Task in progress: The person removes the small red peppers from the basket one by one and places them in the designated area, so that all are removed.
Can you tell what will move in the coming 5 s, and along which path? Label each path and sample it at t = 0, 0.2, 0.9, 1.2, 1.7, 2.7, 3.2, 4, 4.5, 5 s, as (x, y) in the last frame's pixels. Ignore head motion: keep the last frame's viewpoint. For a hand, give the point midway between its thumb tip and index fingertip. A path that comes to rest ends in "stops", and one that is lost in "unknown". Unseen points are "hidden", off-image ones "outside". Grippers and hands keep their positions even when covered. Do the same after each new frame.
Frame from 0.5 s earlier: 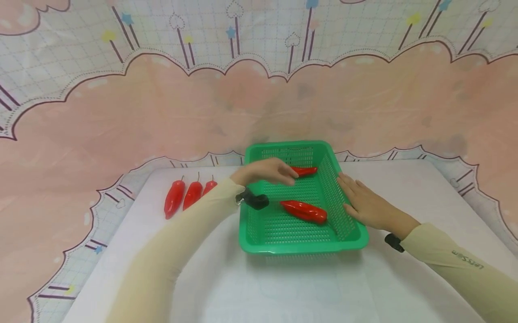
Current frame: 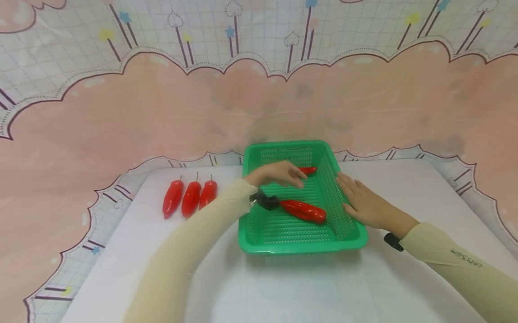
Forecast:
left hand: (300, 184) (302, 186) (302, 192) (302, 194) (300, 199) (298, 206) (297, 208) (294, 210) (293, 209) (292, 205)

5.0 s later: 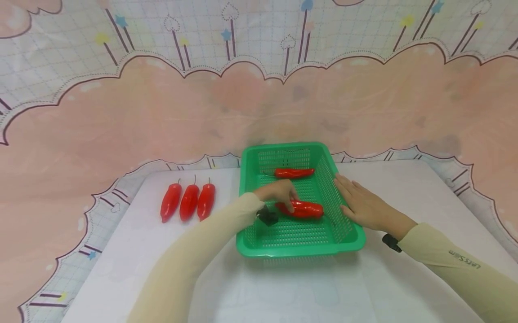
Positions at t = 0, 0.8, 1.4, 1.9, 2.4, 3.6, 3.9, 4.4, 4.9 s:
red chili pepper: (301, 210) (295, 201) (290, 186) (280, 176) (258, 171) (201, 203) (195, 217) (195, 231) (192, 239)
left hand: (290, 207) (282, 205) (280, 188) (271, 179) (247, 174) (189, 207) (186, 221) (185, 236) (184, 243)

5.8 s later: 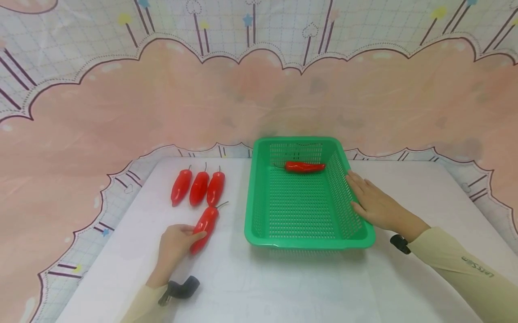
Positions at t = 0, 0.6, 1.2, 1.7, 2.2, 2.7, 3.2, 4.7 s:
left hand: (195, 233) (192, 236) (190, 230) (187, 213) (203, 189) (230, 163) (253, 151) (299, 153)

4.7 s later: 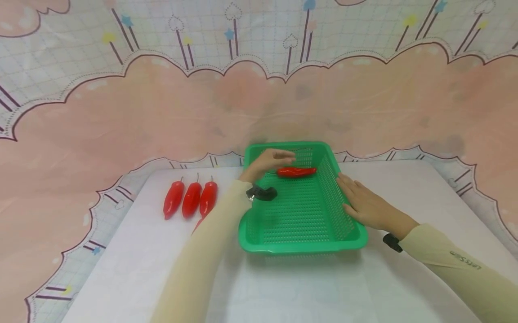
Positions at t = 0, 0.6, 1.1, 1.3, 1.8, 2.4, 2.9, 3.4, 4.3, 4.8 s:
left hand: (288, 158) (291, 159) (291, 162) (289, 161) (289, 165) (288, 170) (282, 172) (282, 166) (282, 170) (286, 177)

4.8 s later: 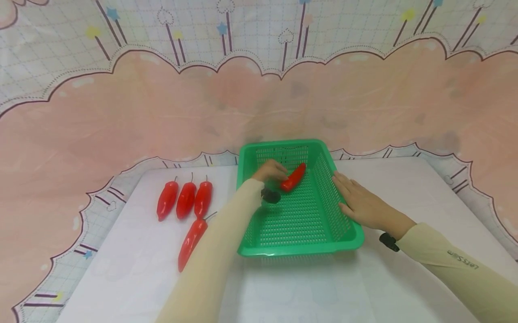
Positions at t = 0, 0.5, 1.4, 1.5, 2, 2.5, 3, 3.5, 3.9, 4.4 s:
red chili pepper: (294, 179) (297, 182) (298, 186) (298, 186) (298, 187) (298, 187) (298, 187) (299, 191) (299, 195) (298, 197)
left hand: (282, 176) (285, 181) (294, 176) (295, 179) (293, 183) (296, 180) (297, 181) (294, 184) (293, 186) (288, 192)

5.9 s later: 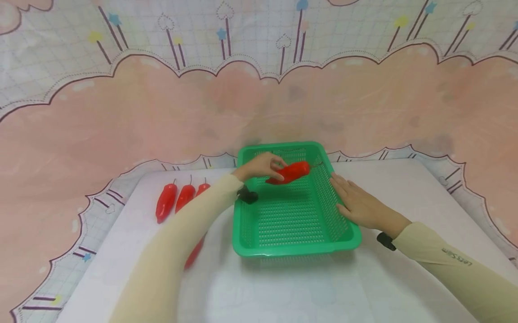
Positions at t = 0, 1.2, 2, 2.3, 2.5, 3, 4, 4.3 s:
red chili pepper: (290, 173) (266, 170) (226, 179) (206, 189) (198, 198) (178, 216) (159, 241) (159, 244)
left hand: (280, 174) (256, 174) (215, 185) (195, 193) (186, 201) (168, 221) (149, 246) (149, 248)

